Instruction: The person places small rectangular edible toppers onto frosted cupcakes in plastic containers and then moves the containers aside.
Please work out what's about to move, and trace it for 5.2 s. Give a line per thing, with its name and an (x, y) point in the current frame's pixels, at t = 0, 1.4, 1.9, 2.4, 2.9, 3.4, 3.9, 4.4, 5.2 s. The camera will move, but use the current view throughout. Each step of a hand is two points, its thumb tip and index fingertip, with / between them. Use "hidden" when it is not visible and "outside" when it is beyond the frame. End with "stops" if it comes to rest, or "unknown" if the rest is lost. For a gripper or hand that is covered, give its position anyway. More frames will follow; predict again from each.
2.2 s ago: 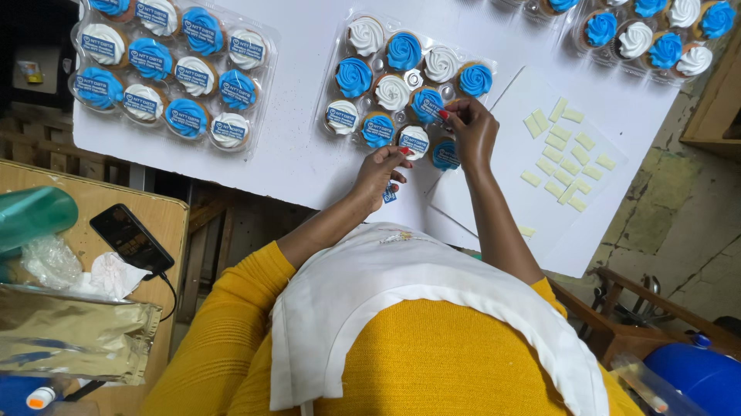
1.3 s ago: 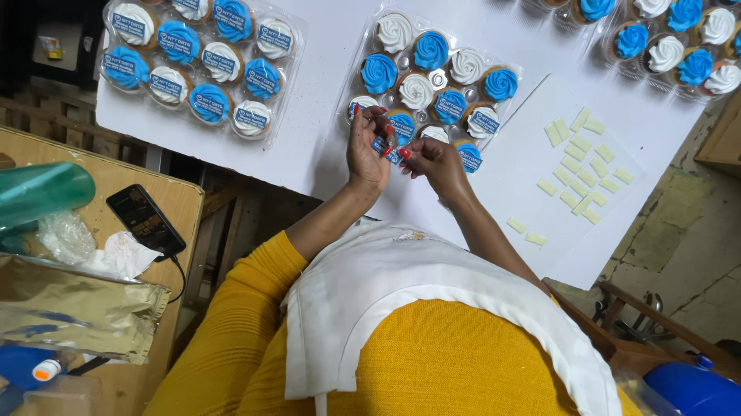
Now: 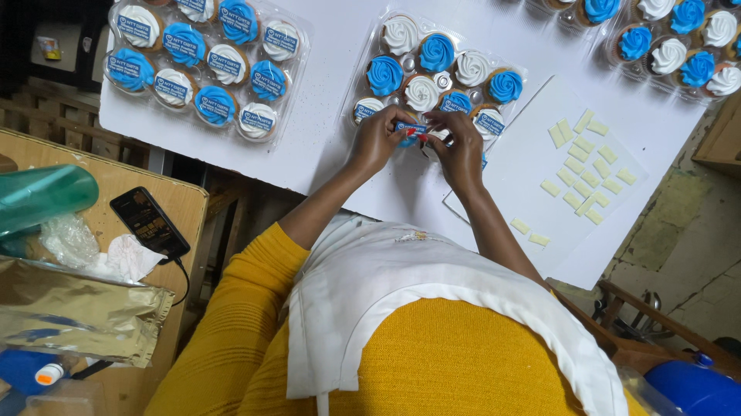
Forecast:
blue printed rectangular topper: (411, 128) (426, 95) stops
blue printed rectangular topper: hidden hidden hidden hidden hidden hidden (443, 163) (413, 146) (373, 113)
blue printed rectangular topper: hidden hidden (582, 119) (586, 112) (628, 113) (457, 177) (400, 186) (384, 189) (344, 138)
left hand: (409, 129)/(414, 120) (402, 114)/(423, 102) (406, 141)/(434, 125) (438, 156)/(472, 141) (460, 169)/(487, 157) (458, 144)/(483, 153) (405, 162)/(419, 180) (394, 173)/(400, 175) (350, 109)/(356, 120)
right hand: (419, 130)/(427, 115) (545, 110)/(554, 107) (572, 122)/(599, 105) (590, 118)/(596, 108) (622, 118)/(637, 112) (469, 180)/(469, 168) (446, 159)/(446, 132) (406, 147)/(409, 136) (367, 119)/(369, 102)

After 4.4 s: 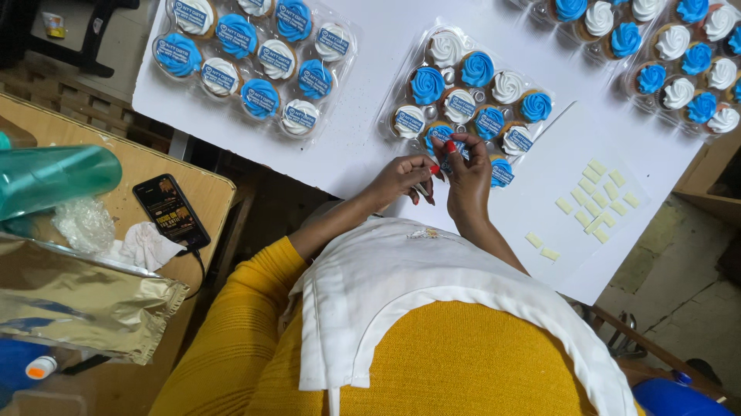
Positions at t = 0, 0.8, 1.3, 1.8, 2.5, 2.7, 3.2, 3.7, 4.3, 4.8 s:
blue printed rectangular topper: (452, 148) (415, 114) (426, 83) stops
blue printed rectangular topper: hidden hidden hidden hidden (464, 126) (514, 134) (539, 133) (555, 98) (548, 103) (548, 103)
blue printed rectangular topper: (421, 187) (387, 135) (366, 119) (382, 108) (438, 150) (473, 150) (488, 139) (503, 128) (503, 135) (494, 135)
left hand: (433, 172)/(438, 175) (398, 108)/(401, 119) (369, 91)/(381, 106) (379, 80)/(399, 87) (449, 111)/(470, 128) (488, 120)/(499, 136) (525, 128)/(526, 136) (511, 106)/(512, 114) (508, 93)/(529, 102) (509, 113)/(511, 115)
right hand: (450, 147)/(454, 138) (415, 118)/(420, 101) (440, 84)/(442, 70) (416, 88)/(417, 78) (475, 131)/(470, 128) (525, 140)/(530, 130) (548, 143)/(556, 130) (560, 108)/(570, 97) (535, 110)/(541, 103) (537, 121)/(537, 123)

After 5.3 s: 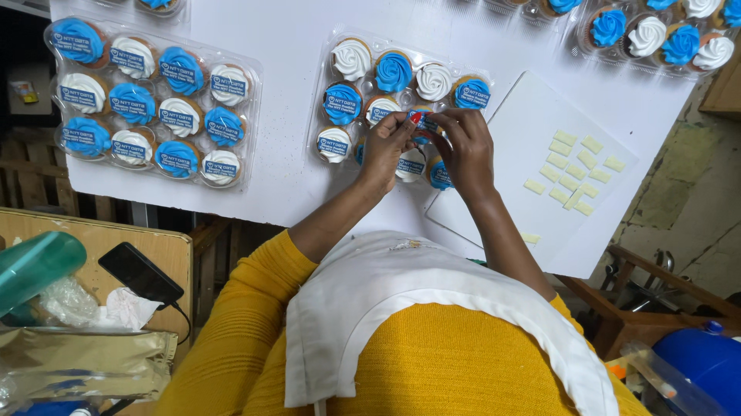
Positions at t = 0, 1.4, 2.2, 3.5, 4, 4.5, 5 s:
blue printed rectangular topper: (424, 121) (435, 87) stops
blue printed rectangular topper: hidden (393, 144) (401, 104) (378, 77) stops
small bunch of cream-backed toppers: hidden hidden hidden (567, 146) (593, 122) (616, 119) (554, 163)
left hand: (414, 119)/(418, 121) (351, 104)/(394, 90) (374, 119)/(374, 108) (482, 154)/(489, 139) (527, 165)/(531, 151) (516, 167)/(522, 158) (492, 169)/(513, 175)
right hand: (433, 128)/(431, 114) (385, 156)/(387, 136) (402, 109)/(404, 98) (542, 163)/(593, 112) (568, 133)/(602, 106) (596, 117)/(610, 112) (556, 158)/(557, 156)

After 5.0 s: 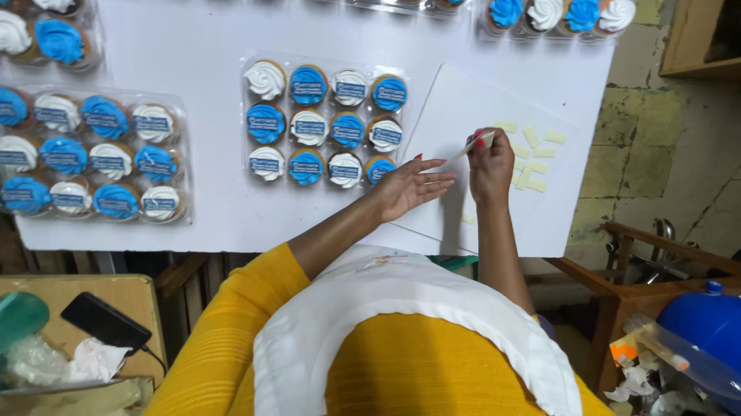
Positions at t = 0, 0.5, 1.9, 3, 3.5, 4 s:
blue printed rectangular topper: hidden (355, 151) (260, 81) (249, 93) stops
small bunch of cream-backed toppers: (477, 142) (347, 168) (238, 157) hidden (213, 191) (213, 191)
left hand: (422, 159)/(446, 162) (332, 137)/(366, 126) (212, 138)/(228, 130) (237, 192)/(230, 169) outside outside
right hand: (479, 137)/(482, 136) (348, 181)/(355, 159) (275, 90)/(267, 74) (260, 103)/(272, 106) (231, 149)/(226, 152) (244, 171)/(230, 173)

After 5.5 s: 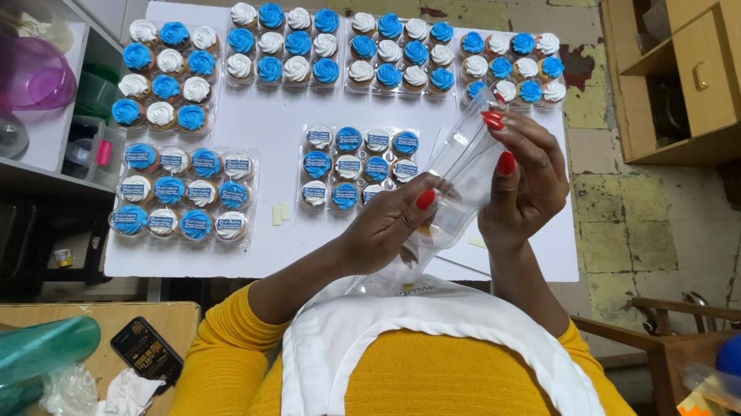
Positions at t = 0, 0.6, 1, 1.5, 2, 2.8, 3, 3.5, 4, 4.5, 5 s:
clear plastic cupcake container lid: (440, 196) (430, 195) (419, 207) (416, 203) (402, 213) (377, 254) (375, 257) (366, 260) (373, 264) (348, 276) (339, 269)
left hand: (425, 198)/(453, 198) (421, 209)/(447, 210) (429, 178)/(439, 197) (427, 170)/(436, 191) (431, 174)/(440, 185) (391, 204)/(414, 234) (397, 197)/(421, 221) (389, 197)/(416, 213) (389, 220)/(406, 224) (383, 216)/(395, 214) (360, 176)/(372, 211)
right hand: (508, 160)/(496, 123) (482, 224)/(479, 182) (470, 190)/(466, 172) (458, 178)/(454, 168) (465, 142)/(467, 141) (492, 268)/(443, 198) (479, 272)/(431, 207) (437, 227)/(422, 205) (412, 196)/(430, 187) (394, 201)/(410, 200) (402, 190)/(408, 215)

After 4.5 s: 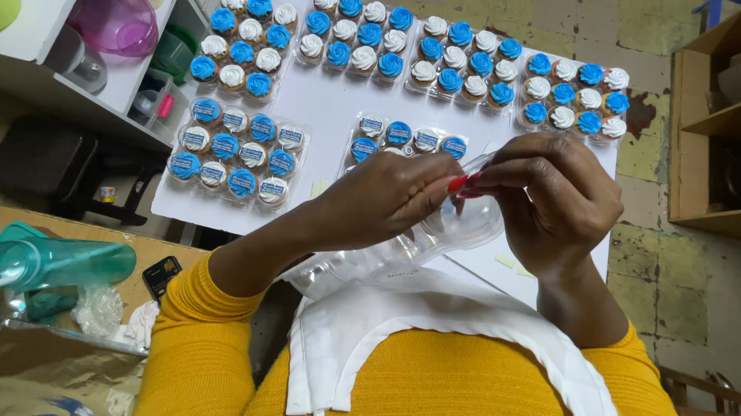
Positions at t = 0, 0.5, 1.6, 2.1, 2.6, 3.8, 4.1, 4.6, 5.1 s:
clear plastic cupcake container lid: (405, 237) (398, 229) (356, 235) (382, 223) (371, 187) (359, 119) (384, 103) (360, 198) (364, 201)
left hand: (452, 187)/(457, 192) (436, 147)/(438, 183) (382, 192)/(373, 221) (368, 136)/(350, 174) (325, 55)/(312, 112) outside/(405, 29) outside (385, 153)/(391, 166) (397, 142)/(373, 149)
right hand: (468, 173)/(482, 176) (477, 165)/(476, 190) (436, 201)/(434, 209) (428, 257)/(429, 246) (442, 230)/(433, 234) (312, 143)/(342, 144) (308, 210)/(326, 192) (343, 197)/(352, 188) (319, 269)/(339, 233)

